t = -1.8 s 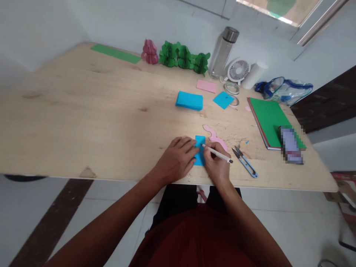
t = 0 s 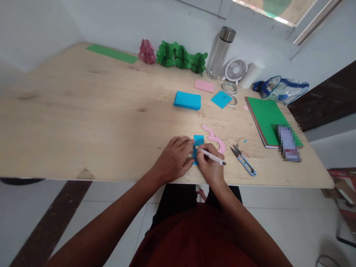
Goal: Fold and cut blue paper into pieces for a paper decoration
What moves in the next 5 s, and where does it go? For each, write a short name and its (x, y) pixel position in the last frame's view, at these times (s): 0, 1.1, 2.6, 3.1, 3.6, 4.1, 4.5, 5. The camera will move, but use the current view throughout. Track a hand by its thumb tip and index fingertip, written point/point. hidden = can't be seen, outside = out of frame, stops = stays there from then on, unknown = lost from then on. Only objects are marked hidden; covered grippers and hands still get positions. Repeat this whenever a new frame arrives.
left hand: (193, 159)/(198, 147) (191, 159)/(197, 153) stops

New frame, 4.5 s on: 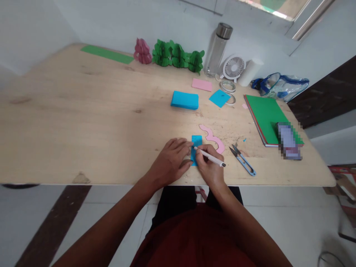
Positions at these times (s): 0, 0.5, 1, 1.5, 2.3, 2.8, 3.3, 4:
white pen: (210, 156) (210, 157) (211, 156) (212, 157) (214, 158) (215, 158) (216, 160) (216, 162)
right hand: (199, 151)/(196, 151) (200, 151)/(197, 152) (200, 152)/(198, 152) (202, 151)/(199, 152) (203, 152)/(200, 153) (203, 153)/(201, 153) (204, 154)/(202, 154) (205, 155)/(203, 156)

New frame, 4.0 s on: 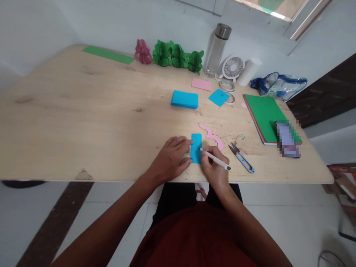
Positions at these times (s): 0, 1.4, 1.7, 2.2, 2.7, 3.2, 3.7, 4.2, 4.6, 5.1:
white pen: (215, 159) (215, 163) (214, 164) (210, 167) (215, 165) (206, 171) (204, 174) (204, 174) (209, 172) (210, 137)
folded blue paper strip: (196, 148) (196, 149) (196, 149) (196, 149) (196, 148) (196, 148) (195, 149) (194, 150) (193, 143) (194, 132)
left hand: (189, 160)/(195, 152) (190, 159)/(195, 154) (191, 160)/(194, 153) (190, 160)/(195, 148) (191, 161)/(195, 148) (186, 154)/(190, 146) (187, 136)/(191, 134) (191, 135)/(190, 136) (190, 128)/(187, 126) (190, 119)/(186, 114)
right hand: (205, 153)/(202, 153) (205, 156)/(202, 158) (203, 158)/(201, 159) (198, 160)/(196, 162) (202, 157)/(199, 157) (202, 158)/(195, 148) (199, 160)/(193, 151) (200, 161)/(193, 151) (205, 160)/(199, 148) (209, 132)/(204, 123)

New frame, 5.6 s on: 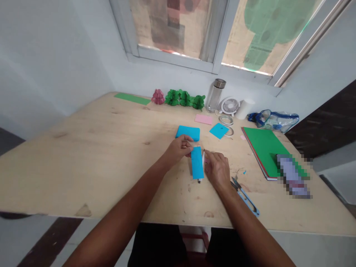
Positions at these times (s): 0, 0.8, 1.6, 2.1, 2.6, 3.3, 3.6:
folded blue paper strip: (197, 162) (209, 159) stops
left hand: (195, 149)/(192, 143) (208, 157)/(202, 162) (208, 158)/(200, 165) (208, 158)/(200, 165) (208, 159)/(200, 165) (208, 159)/(200, 165) (205, 156)/(199, 162)
right hand: (207, 160)/(205, 152) (211, 155)/(210, 165) stops

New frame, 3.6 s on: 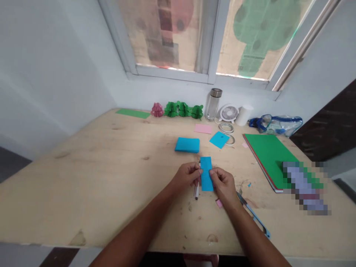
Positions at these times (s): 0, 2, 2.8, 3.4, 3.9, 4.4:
folded blue paper strip: (206, 174) (206, 175) (205, 194) (214, 210) (201, 199) (197, 199)
pink layered paper decoration: (157, 110) hidden (180, 201) (190, 198) (189, 202) (184, 211)
right hand: (209, 171)/(209, 180) (208, 172)/(209, 181) (209, 190)/(211, 202) (219, 205)/(222, 219) (205, 194)/(210, 207) (202, 196)/(205, 207)

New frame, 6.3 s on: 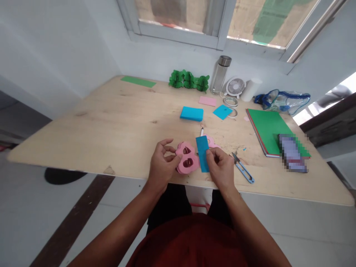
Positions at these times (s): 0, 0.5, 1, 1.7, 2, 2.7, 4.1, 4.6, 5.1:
folded blue paper strip: (203, 154) (195, 158) (195, 158) (194, 157) (194, 157) (194, 157) (193, 157) stops
left hand: (183, 155)/(173, 141) (184, 156)/(173, 141) (184, 156)/(174, 142) (184, 157)/(175, 144) (184, 156)/(175, 143) (186, 157)/(175, 144) (186, 157)/(175, 146) (184, 159)/(175, 148) (184, 160)/(175, 150)
right hand: (208, 152)/(205, 160) (200, 156)/(197, 164) (200, 156)/(197, 164) (201, 155)/(198, 164) (201, 154)/(198, 163) (200, 154)/(198, 162) (199, 155)/(197, 163) stops

